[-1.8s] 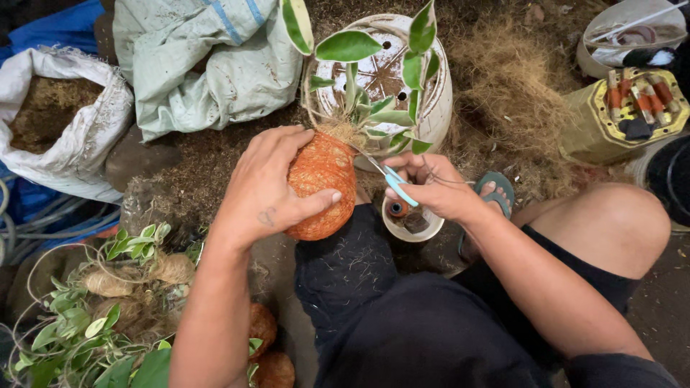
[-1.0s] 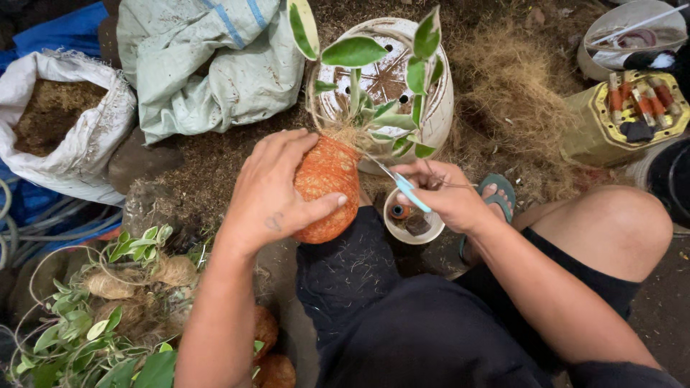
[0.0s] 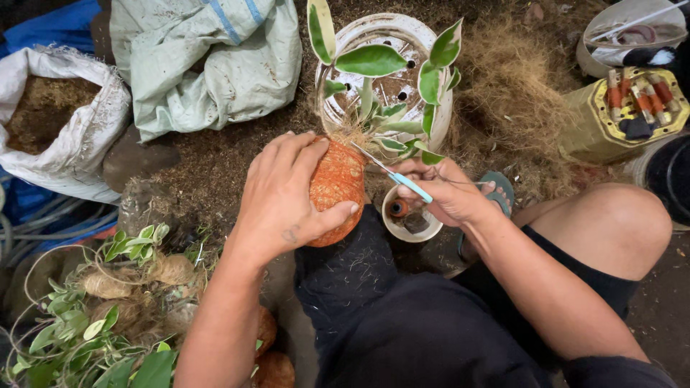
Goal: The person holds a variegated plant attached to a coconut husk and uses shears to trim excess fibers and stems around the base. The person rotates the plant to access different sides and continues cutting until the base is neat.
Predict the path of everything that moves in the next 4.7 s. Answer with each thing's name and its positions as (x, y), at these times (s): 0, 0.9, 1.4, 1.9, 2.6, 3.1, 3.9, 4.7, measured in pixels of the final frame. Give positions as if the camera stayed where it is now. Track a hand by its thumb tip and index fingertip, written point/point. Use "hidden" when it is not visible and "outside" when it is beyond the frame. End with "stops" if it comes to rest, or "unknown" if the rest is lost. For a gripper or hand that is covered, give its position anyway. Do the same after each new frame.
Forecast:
scissors with light blue handles: (395, 176) (387, 187) (403, 185) (402, 186) (403, 183) (399, 183) (414, 183) (402, 185)
left hand: (349, 208)/(320, 142) (352, 207)/(323, 141) (352, 207)/(322, 141) (360, 215)/(332, 151) (363, 215)/(336, 153) (364, 217)/(338, 154) (361, 217)/(335, 153) (357, 210)/(330, 146)
right hand: (404, 190)/(393, 174) (394, 202)/(383, 183) (409, 198)/(393, 183) (409, 200)/(395, 179) (408, 195)/(397, 174) (405, 195)/(393, 178) (422, 192)/(409, 183) (406, 199)/(396, 178)

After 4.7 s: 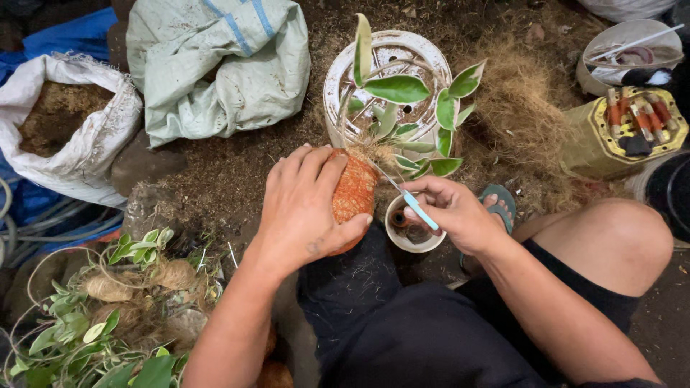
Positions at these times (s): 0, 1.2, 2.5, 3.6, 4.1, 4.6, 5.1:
variegated plant in orange coconut husk ball: (349, 192) (350, 194) (357, 192) (359, 196) (360, 195) (363, 196) (354, 193)
scissors with light blue handles: (406, 196) (402, 193) (412, 188) (406, 197) (402, 196) (403, 193) (418, 205)
left hand: (364, 220)/(339, 156) (364, 223)/(340, 160) (371, 228)/(348, 165) (374, 231)/(352, 167) (374, 230)/(352, 168) (377, 234)/(355, 171) (368, 223)/(342, 162)
right hand: (410, 210)/(400, 189) (406, 208)/(397, 188) (419, 196)/(408, 195) (409, 205)/(402, 203) (407, 208)/(399, 196) (406, 202)/(400, 197) (422, 220)/(411, 199)

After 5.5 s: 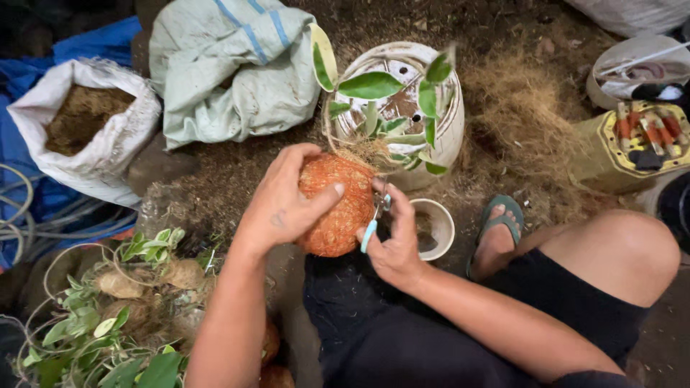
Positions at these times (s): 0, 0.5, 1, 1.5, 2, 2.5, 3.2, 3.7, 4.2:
variegated plant in orange coconut husk ball: (334, 195) (352, 186) (354, 184) (351, 189) (345, 191) (345, 195) stops
scissors with light blue handles: (375, 217) (383, 201) (380, 194) (379, 197) (372, 199) (372, 199) (409, 184) (403, 177) (391, 170)
left hand: (337, 188)/(316, 149) (345, 169)/(327, 141) (347, 124)/(340, 126) (356, 143)/(363, 123) (343, 147)/(346, 132) (359, 156)/(361, 127) (343, 142)/(347, 135) (343, 146)/(349, 136) (347, 138)/(344, 136)
right hand: (362, 229)/(390, 189) (364, 214)/(400, 166) (361, 209)/(394, 161) (359, 213)/(390, 163) (355, 219)/(387, 165) (356, 221)/(385, 166) (419, 208)/(418, 168) (405, 192)/(398, 165) (402, 189)/(393, 162)

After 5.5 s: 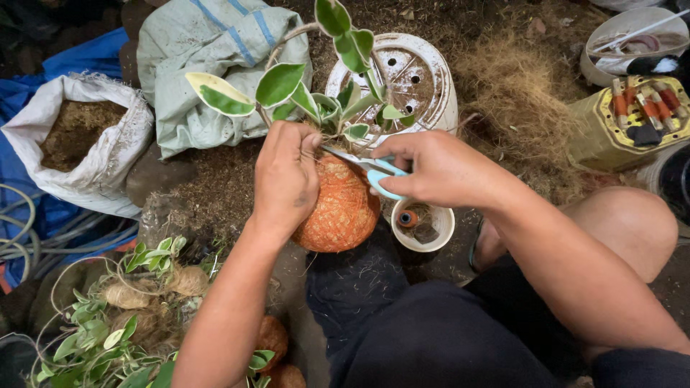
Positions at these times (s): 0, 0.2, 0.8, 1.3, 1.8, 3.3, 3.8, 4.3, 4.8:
variegated plant in orange coconut husk ball: (337, 196) (336, 197) (338, 196) (337, 197) (338, 198) (339, 197) (342, 193) (343, 194) (337, 214)
scissors with light blue handles: (372, 169) (369, 169) (369, 168) (368, 168) (362, 169) (365, 170) (380, 203) (385, 208) (396, 194)
left hand: (313, 137)/(311, 136) (310, 137)/(308, 135) (311, 137)/(308, 137) (303, 139)/(300, 124) (307, 143)/(304, 126) (298, 142)/(292, 124) (242, 141)/(234, 129) (279, 175)/(269, 165) (342, 200)/(320, 179)
right hand: (383, 189)/(376, 158) (378, 190)/(373, 156) (381, 188)/(373, 158) (380, 187)/(372, 147) (372, 188)/(366, 156) (376, 188)/(372, 157) (363, 222)/(386, 164) (369, 225)/(389, 166) (403, 215)/(397, 168)

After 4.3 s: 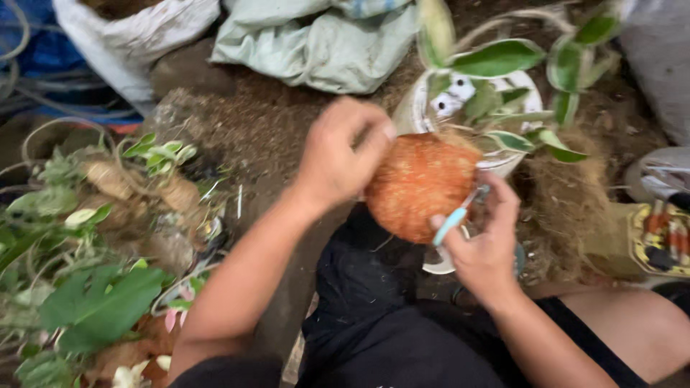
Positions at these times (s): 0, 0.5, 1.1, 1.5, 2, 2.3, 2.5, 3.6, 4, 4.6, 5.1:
variegated plant in orange coconut husk ball: (424, 181) (427, 196) (434, 195) (433, 195) (438, 196) (439, 197) (439, 198) (441, 199) (445, 203) stops
scissors with light blue handles: (460, 211) (468, 204) (506, 216) (501, 204) (512, 209) (507, 208) (506, 207) (499, 214) (496, 210) stops
left hand: (385, 134)/(376, 119) (439, 185)/(427, 156) (441, 185)/(426, 157) (443, 184)/(427, 155) (453, 186)/(439, 157) (454, 187)/(441, 158) (455, 189)/(441, 158) (454, 190)/(443, 153) (458, 196)/(449, 154) stops
right hand: (434, 220)/(487, 175) (469, 225)/(479, 181) (508, 226)/(492, 202) (506, 217)/(493, 192) (521, 219)/(503, 201) (516, 222)/(500, 200) (518, 222)/(500, 199) (500, 229)/(493, 200) (498, 229)/(491, 198) (500, 229)/(493, 197) (496, 229)/(495, 194)

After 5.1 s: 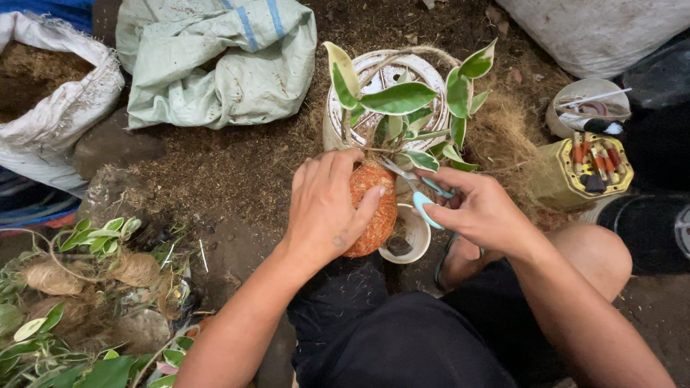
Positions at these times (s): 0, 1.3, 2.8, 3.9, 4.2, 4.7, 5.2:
variegated plant in orange coconut husk ball: (369, 200) (368, 200) (363, 153) (380, 174) (380, 174) (383, 176) (385, 177)
scissors with light blue handles: (418, 190) (419, 191) (414, 159) (429, 197) (427, 193) (422, 200) (418, 195)
left hand: (378, 191)/(358, 153) (379, 190)/(360, 154) (380, 191)/(343, 132) (401, 211)/(388, 149) stops
right hand: (423, 208)/(416, 175) (425, 214)/(420, 181) (420, 147)/(394, 135) (432, 208)/(420, 195) (428, 206)/(419, 185) (420, 212)/(416, 185) (415, 210)/(414, 179)

